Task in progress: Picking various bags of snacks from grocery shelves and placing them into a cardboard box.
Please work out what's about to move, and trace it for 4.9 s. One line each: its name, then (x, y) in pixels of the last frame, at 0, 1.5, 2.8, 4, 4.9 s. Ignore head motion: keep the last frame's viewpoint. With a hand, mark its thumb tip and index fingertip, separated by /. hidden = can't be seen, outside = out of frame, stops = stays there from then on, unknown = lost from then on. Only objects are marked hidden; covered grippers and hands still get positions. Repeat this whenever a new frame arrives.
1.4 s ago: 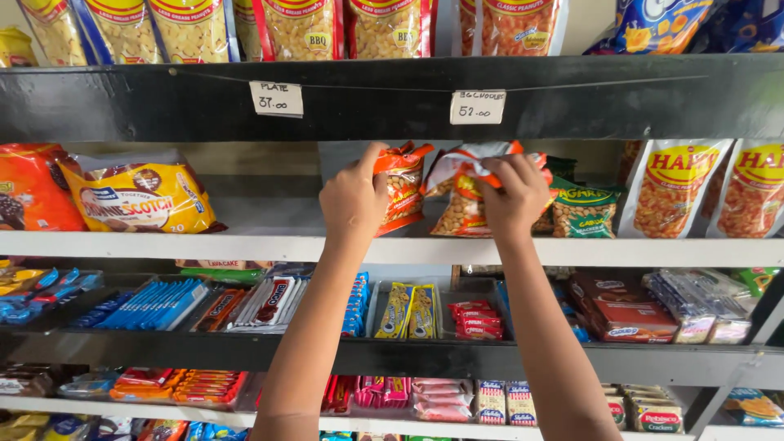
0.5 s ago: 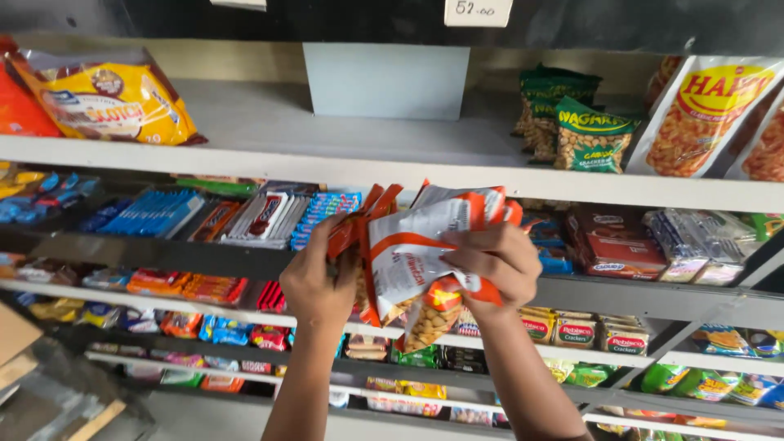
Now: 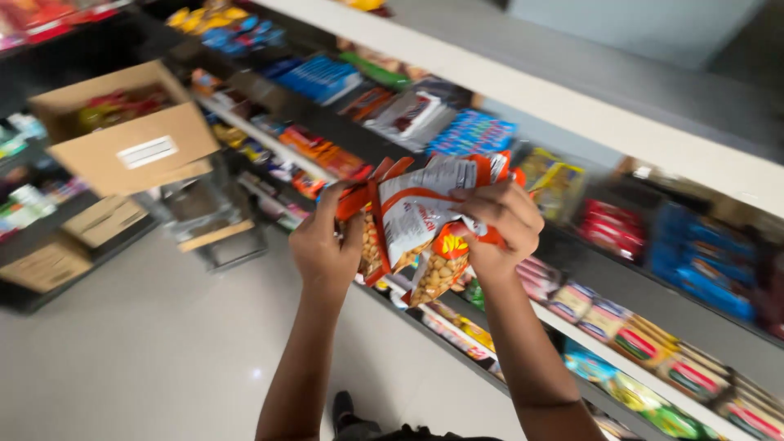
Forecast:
bunch of orange cracker nut bags: (368, 227) outside outside hidden hidden
bunch of orange and white cracker nut bags: (435, 220) outside outside hidden hidden
left hand: (358, 209)/(342, 182) outside (31, 108)/(23, 87) (305, 405)/(326, 396) outside
right hand: (445, 227)/(462, 204) outside (58, 105)/(48, 84) outside outside

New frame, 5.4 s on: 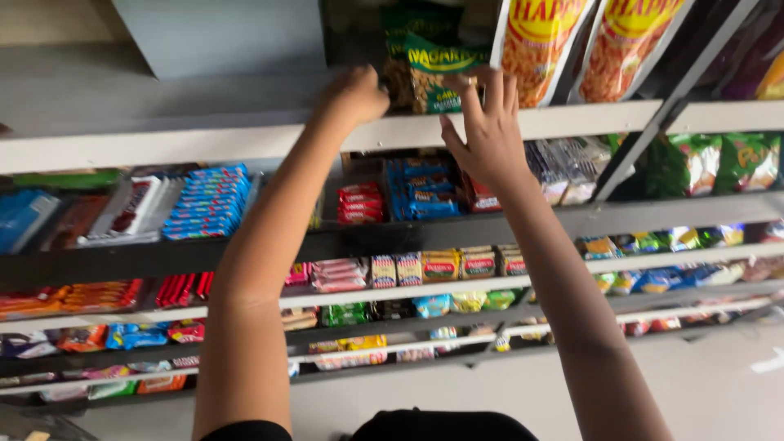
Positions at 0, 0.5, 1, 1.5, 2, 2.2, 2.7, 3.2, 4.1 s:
bunch of green cracker nut bags: (439, 74) (439, 74) (452, 82) (444, 81) (379, 83) (275, 90) (205, 108) (176, 97) (176, 97)
green garlic cracker nut bag: hidden hidden hidden hidden (443, 46) (443, 46) (443, 46) (447, 26) (447, 35)
left hand: (382, 92)/(370, 87) (394, 67)/(393, 57) (420, 65)/(415, 43) (409, 72)/(397, 59) (361, 82)/(362, 68) (277, 95)/(271, 78) (226, 99)/(192, 108) (366, 73)/(339, 73) (372, 93)/(349, 101)
right hand: (444, 119)/(451, 78) (458, 110)/(474, 77) (454, 112)/(470, 81) (447, 110)/(480, 64) (398, 105)/(432, 39) (309, 118)/(324, 41) (312, 103)/(305, 54) (415, 66)/(433, 31) (433, 56)/(435, 46)

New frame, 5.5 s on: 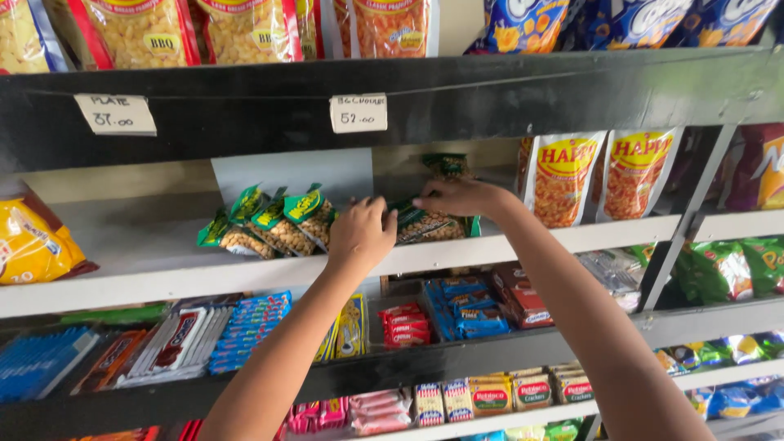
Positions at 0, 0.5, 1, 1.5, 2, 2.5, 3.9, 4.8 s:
bunch of green cracker nut bags: (272, 224) (272, 224) (288, 227) (281, 214) (245, 282) outside outside outside
green garlic cracker nut bag: (431, 220) (404, 213) (330, 183) (295, 175) (216, 219) outside hidden hidden
left hand: (394, 214)/(381, 221) (236, 205)/(204, 194) (259, 190)/(242, 199) (267, 187)/(259, 170) (207, 251)/(199, 229) outside unknown
right hand: (414, 206)/(425, 196) (400, 211)/(409, 182) (347, 187)/(366, 169) (314, 173)/(326, 136) (249, 224)/(255, 174) outside/(81, 423) outside outside

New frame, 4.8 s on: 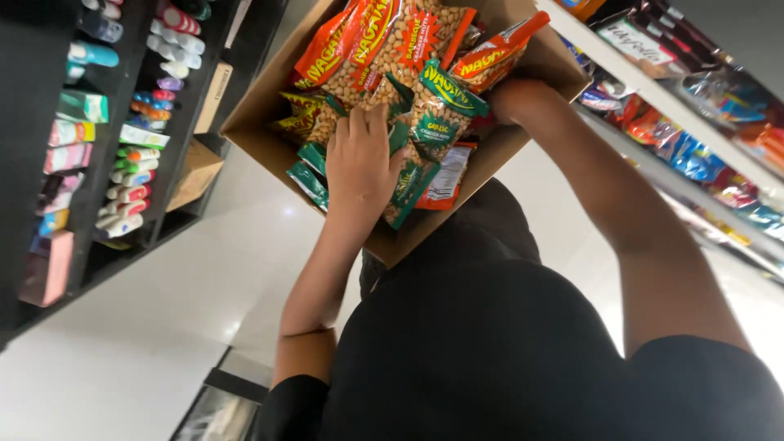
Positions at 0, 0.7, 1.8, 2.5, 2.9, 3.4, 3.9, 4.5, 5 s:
bunch of green cracker nut bags: (392, 153) (364, 138) hidden hidden hidden hidden hidden hidden hidden
green garlic cracker nut bag: hidden (418, 120) (601, 377) outside outside outside outside outside outside
orange patterned cloth: hidden (566, 127) (643, 389) outside outside outside outside outside outside
left hand: (407, 152)/(386, 108) (406, 118)/(412, 113) (614, 375)/(612, 359) outside outside outside outside outside outside
right hand: (490, 103)/(485, 90) (729, 115)/(691, 87) (633, 380)/(677, 383) outside outside outside outside outside outside

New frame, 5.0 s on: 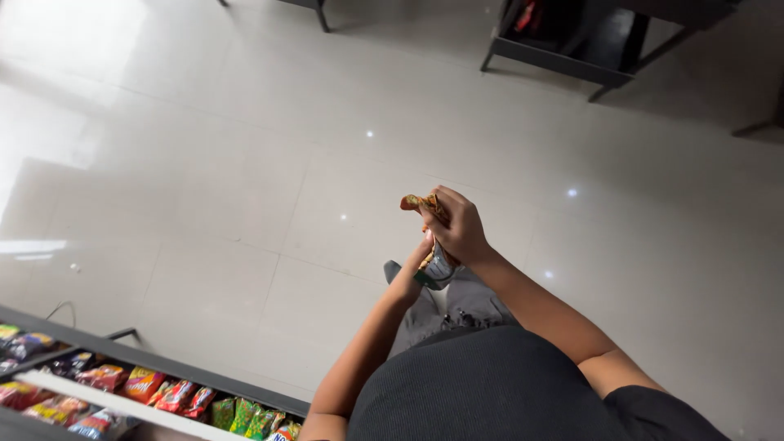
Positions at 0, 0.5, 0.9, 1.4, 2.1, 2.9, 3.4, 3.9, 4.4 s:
green garlic cracker nut bag: (436, 261) (454, 247) (413, 215) (445, 230) outside outside outside outside outside
orange patterned cloth: (426, 206) (492, 196) (434, 225) (485, 260) outside outside outside outside outside
left hand: (422, 237)/(439, 223) (468, 267)/(466, 225) (406, 224)/(420, 228) (420, 223)/(430, 217) (535, 413)/outside outside outside outside outside
right hand: (423, 206)/(430, 211) (487, 189)/(485, 199) (435, 219)/(432, 189) (461, 259)/(465, 216) outside outside outside outside outside

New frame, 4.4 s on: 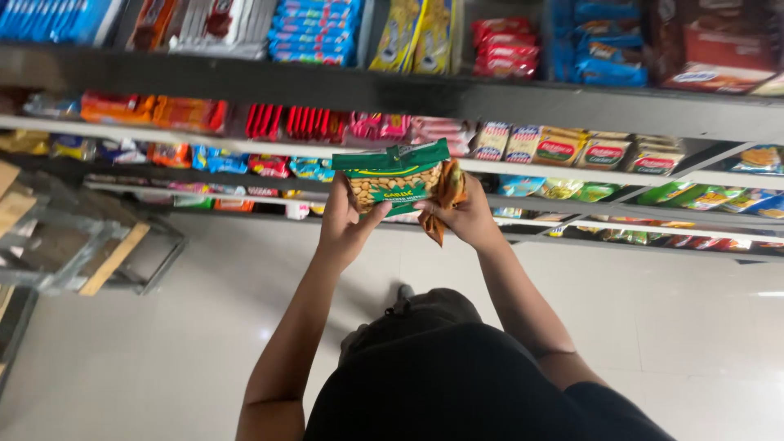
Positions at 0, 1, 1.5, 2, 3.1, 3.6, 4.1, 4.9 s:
green garlic cracker nut bag: (392, 179) (196, 4) outside outside outside outside hidden hidden
orange patterned cloth: (445, 200) (493, 43) outside outside outside outside (261, 223) (24, 354)
left hand: (384, 204)/(361, 164) (232, 64)/(195, 33) outside outside outside outside (246, 225)/(218, 211) outside
right hand: (418, 208)/(425, 180) (501, 74)/outside outside outside outside outside (264, 226)/(252, 201) (13, 354)/(11, 336)

